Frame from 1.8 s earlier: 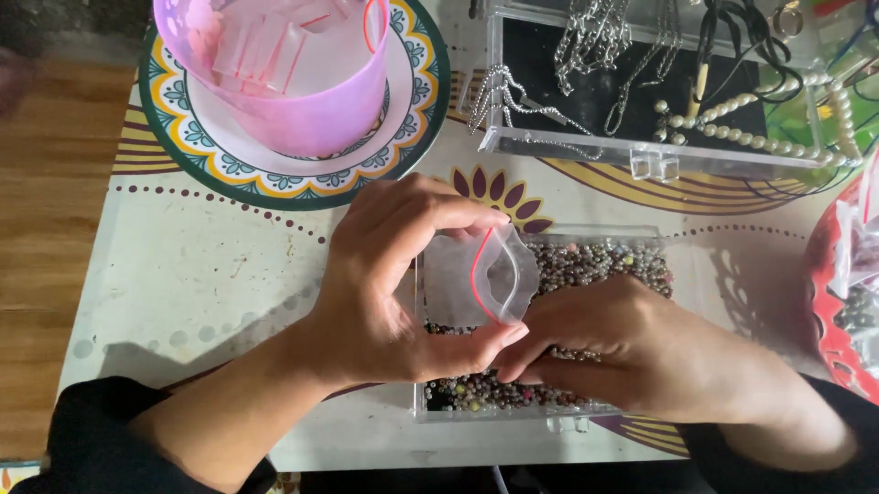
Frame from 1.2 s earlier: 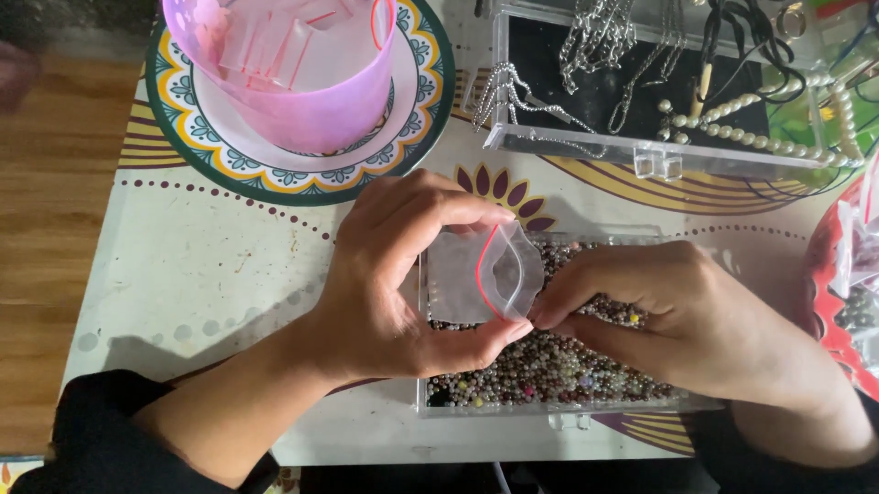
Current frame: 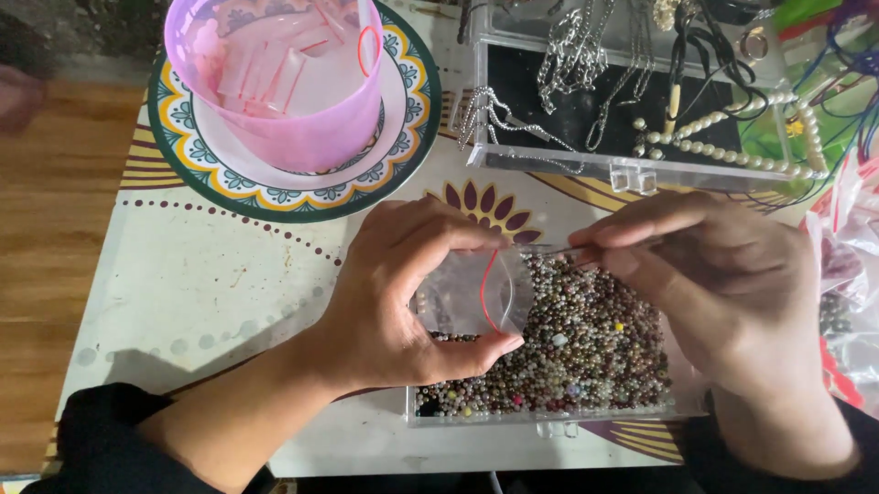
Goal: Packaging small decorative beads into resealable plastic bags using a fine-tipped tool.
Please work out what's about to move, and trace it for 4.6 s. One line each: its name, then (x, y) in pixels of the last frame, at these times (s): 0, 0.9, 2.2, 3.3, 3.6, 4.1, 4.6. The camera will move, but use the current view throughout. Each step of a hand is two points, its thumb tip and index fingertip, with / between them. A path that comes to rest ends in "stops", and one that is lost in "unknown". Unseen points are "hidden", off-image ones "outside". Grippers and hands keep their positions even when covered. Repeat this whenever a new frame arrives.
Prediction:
thin metal tweezers: (584, 248) (576, 316) (541, 357) (564, 298) (556, 303) (569, 282) (582, 261)
right hand: (620, 263)/(625, 237) (573, 338)/(553, 324) (533, 380)/(514, 372) (563, 322)/(541, 303) (554, 324)/(529, 305) (570, 354)/(539, 350) (580, 291)/(553, 266)

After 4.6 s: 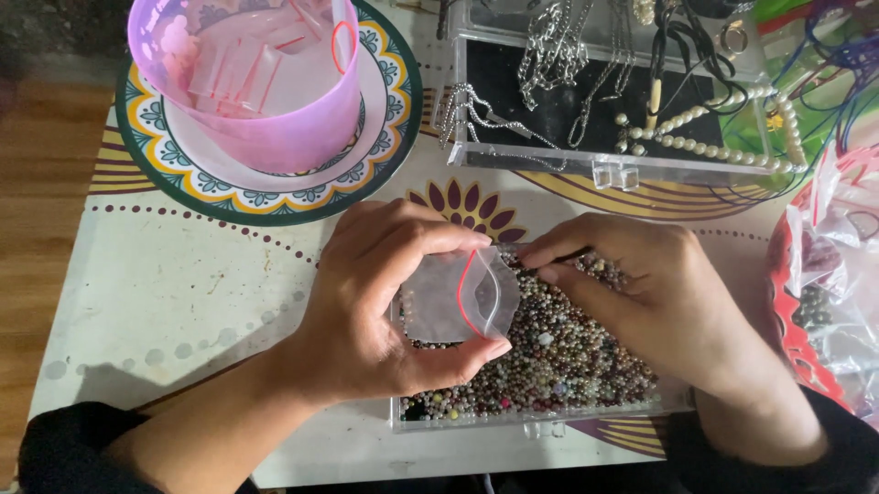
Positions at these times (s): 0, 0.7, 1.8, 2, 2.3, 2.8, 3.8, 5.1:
thin metal tweezers: (566, 258) (564, 299) (602, 239) (588, 243) (575, 314) (553, 313) (588, 270) (615, 333)
left hand: (499, 337)/(484, 247) (495, 336)/(481, 245) (502, 327)/(491, 250) (505, 329)/(487, 250) (502, 333)/(488, 244) (500, 335)/(487, 245) (501, 338)/(487, 252) (516, 343)/(497, 255)
right hand: (564, 288)/(537, 263) (571, 322)/(542, 309) (615, 256)/(633, 232) (612, 263)/(635, 235) (581, 333)/(553, 325) (563, 339)/(533, 333) (576, 305)/(549, 280) (599, 345)/(586, 320)

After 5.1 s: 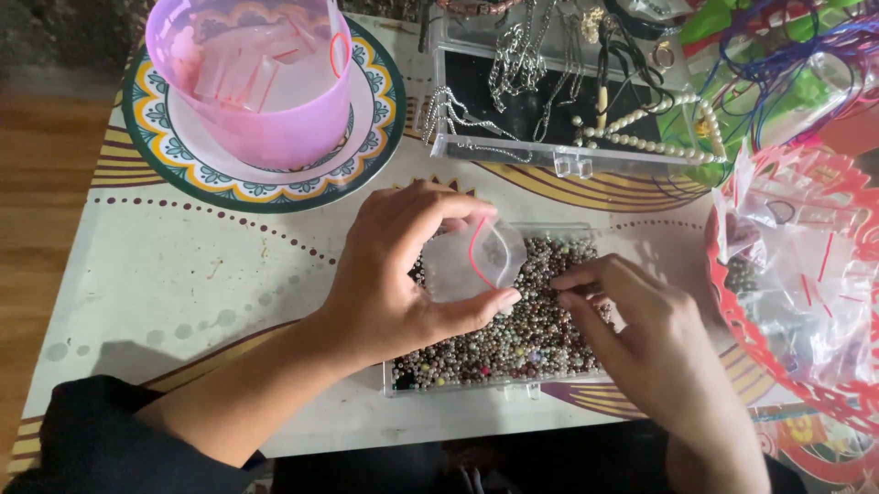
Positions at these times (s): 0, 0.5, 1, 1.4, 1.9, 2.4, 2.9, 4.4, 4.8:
small clear zip bag with red seal: (472, 262) (494, 260) (518, 260) (518, 260) (512, 272) (514, 267) (514, 266) (512, 273) (512, 275)
thin metal tweezers: (588, 291) (612, 306) (589, 322) (608, 312) (628, 274) (615, 304) (584, 304) (612, 310) (623, 307)
left hand: (510, 294)/(494, 218) (528, 294)/(514, 220) (553, 285)/(538, 220) (551, 300)/(539, 221) (542, 313)/(538, 236) (543, 308)/(536, 231) (544, 304)/(535, 229) (540, 316)/(538, 236) (541, 318)/(538, 237)
right hand: (575, 303)/(564, 282) (587, 320)/(593, 298) (567, 338)/(574, 318) (585, 329)/(595, 309) (630, 284)/(648, 269) (595, 311)/(599, 295) (560, 318)/(563, 302) (585, 326)/(587, 312) (601, 322)/(603, 309)

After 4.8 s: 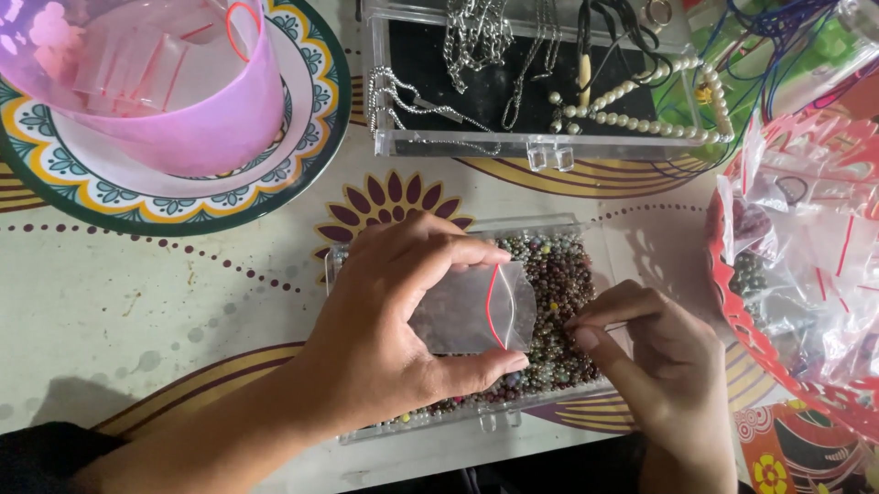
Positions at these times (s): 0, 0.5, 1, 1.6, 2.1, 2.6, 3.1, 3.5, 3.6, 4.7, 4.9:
thin metal tweezers: (610, 325) (606, 326) (615, 306) (593, 336) (591, 337) (624, 309) (581, 339) (578, 338) (599, 328) (585, 356) (600, 322)
left hand: (510, 358)/(503, 264) (510, 358)/(503, 266) (510, 367)/(510, 281) stops
right hand: (584, 341)/(586, 328) (576, 344)/(581, 333) (605, 316)/(625, 300) (561, 355)/(567, 341) (549, 354)/(554, 341) (612, 318)/(635, 302) (544, 359)/(552, 348) (540, 358)/(547, 347) (563, 345)/(570, 333) (549, 378)/(551, 361) (565, 341)/(568, 326)

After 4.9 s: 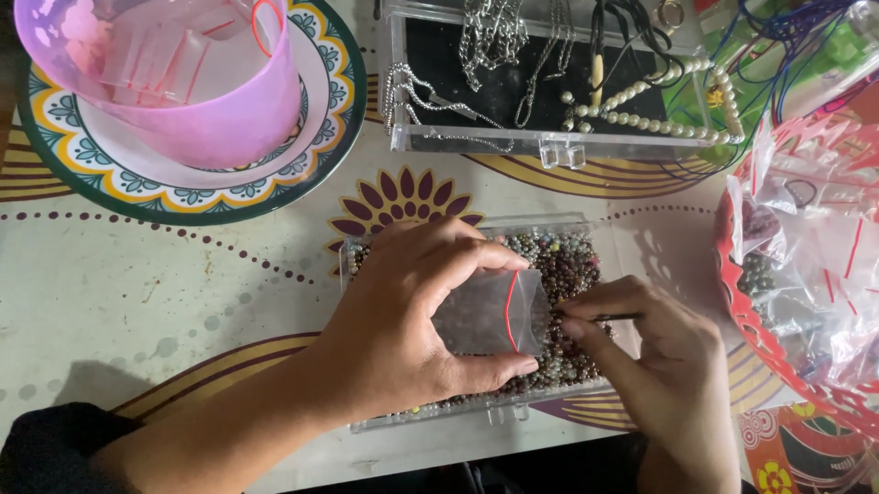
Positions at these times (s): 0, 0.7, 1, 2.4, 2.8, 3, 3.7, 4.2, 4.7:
thin metal tweezers: (608, 317) (594, 327) (640, 305) (598, 346) (600, 343) (660, 315) (611, 344) (625, 333) (665, 312)
right hand: (573, 336)/(576, 320) (552, 344)/(558, 332) (612, 318)/(627, 303) (558, 361)/(568, 350) (563, 359)/(570, 351) (625, 326)/(642, 310) (576, 361)/(582, 354) (595, 348)/(605, 335) (641, 328)/(655, 310)

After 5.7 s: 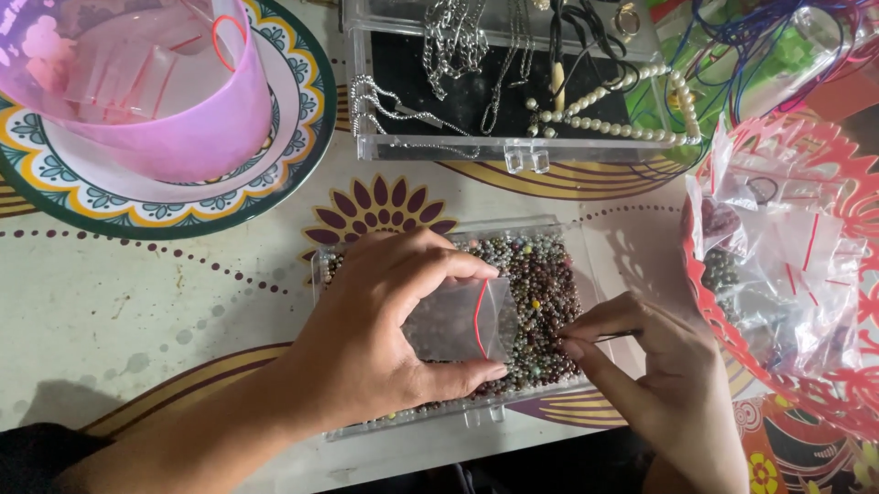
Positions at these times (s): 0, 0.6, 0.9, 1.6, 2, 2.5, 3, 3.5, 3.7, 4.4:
thin metal tweezers: (608, 336) (625, 319) (609, 302) (615, 286) (580, 335) (625, 311) (593, 324) (616, 305) (623, 286) (621, 302)
right hand: (571, 350)/(578, 342) (594, 337)/(613, 318) (593, 317)/(604, 299) (596, 301)/(601, 281) (557, 350)/(559, 336) (585, 327)/(589, 317) (564, 335)/(568, 324) (588, 316)/(611, 296) (606, 298)/(618, 284) (589, 301)/(601, 293)

